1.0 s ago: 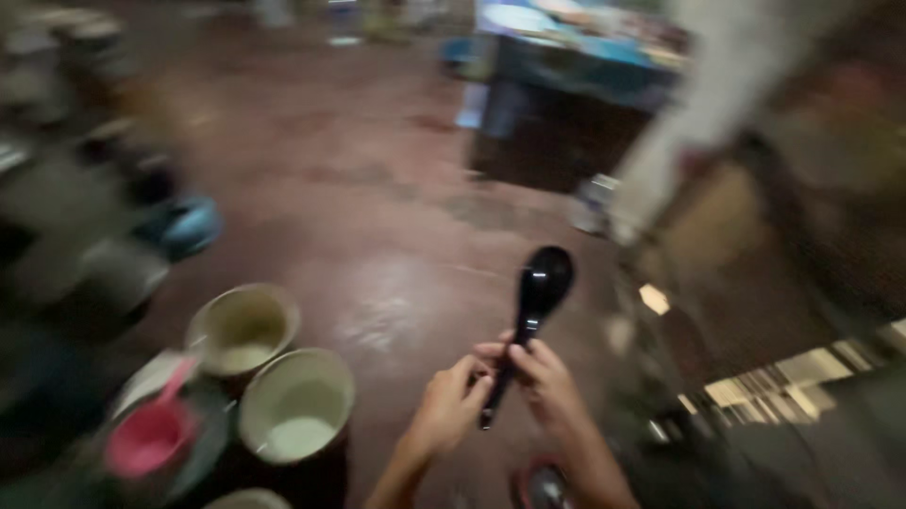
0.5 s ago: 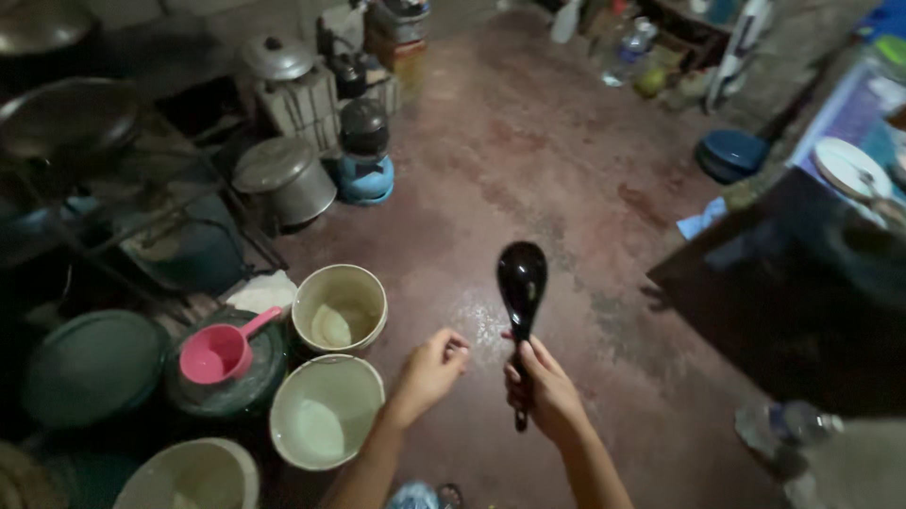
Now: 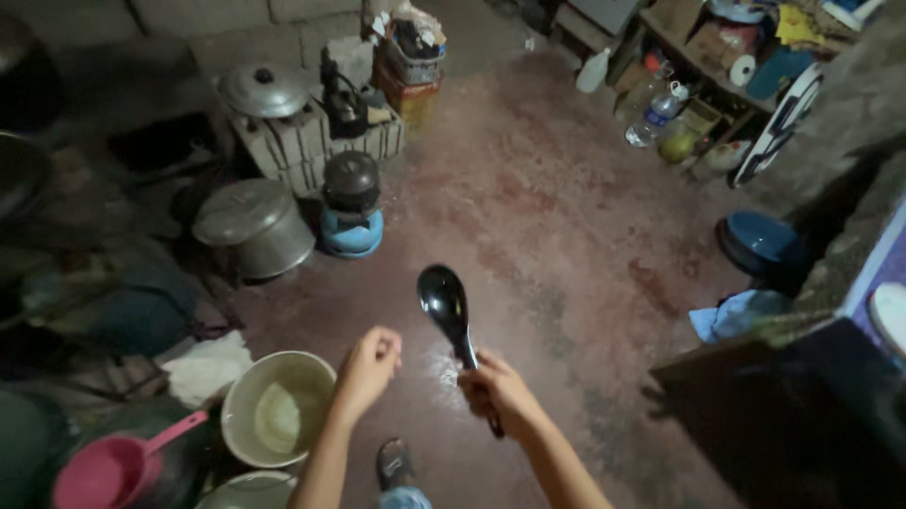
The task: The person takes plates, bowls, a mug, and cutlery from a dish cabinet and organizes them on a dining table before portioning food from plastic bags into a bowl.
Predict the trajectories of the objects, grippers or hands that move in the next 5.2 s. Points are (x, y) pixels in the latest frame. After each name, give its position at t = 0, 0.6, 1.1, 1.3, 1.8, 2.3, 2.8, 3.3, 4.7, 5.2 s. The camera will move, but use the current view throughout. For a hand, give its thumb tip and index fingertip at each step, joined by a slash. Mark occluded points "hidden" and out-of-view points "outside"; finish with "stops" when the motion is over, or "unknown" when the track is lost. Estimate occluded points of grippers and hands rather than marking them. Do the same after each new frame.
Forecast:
black serving spoon: (454, 325) (443, 175) (400, 145) (397, 141) (386, 132) (363, 145) (375, 143) (441, 132) (856, 331) (897, 313)
small dark pot lid: (350, 173) (350, 173) (350, 173) (350, 173) (354, 155) (288, 160) (271, 163) (295, 118) hidden hidden
white and green plate with cutlery: (893, 315) hidden hidden hidden hidden hidden hidden hidden (858, 324) (823, 236)
left hand: (400, 346)/(400, 347) (389, 210)/(390, 212) (366, 174)/(361, 181) (366, 170)/(359, 178) (351, 159)/(346, 168) (292, 176)/(293, 186) (275, 183)/(273, 189) (384, 154)/(375, 148) (796, 317)/(800, 301) (747, 236)/(757, 227)
right hand: (469, 374)/(457, 358) (452, 194)/(444, 195) (406, 159)/(402, 163) (400, 156)/(398, 158) (390, 149)/(389, 149) (368, 159)/(366, 162) (381, 158)/(376, 161) (433, 147)/(429, 147) (821, 313)/(822, 317) (850, 316)/(855, 319)

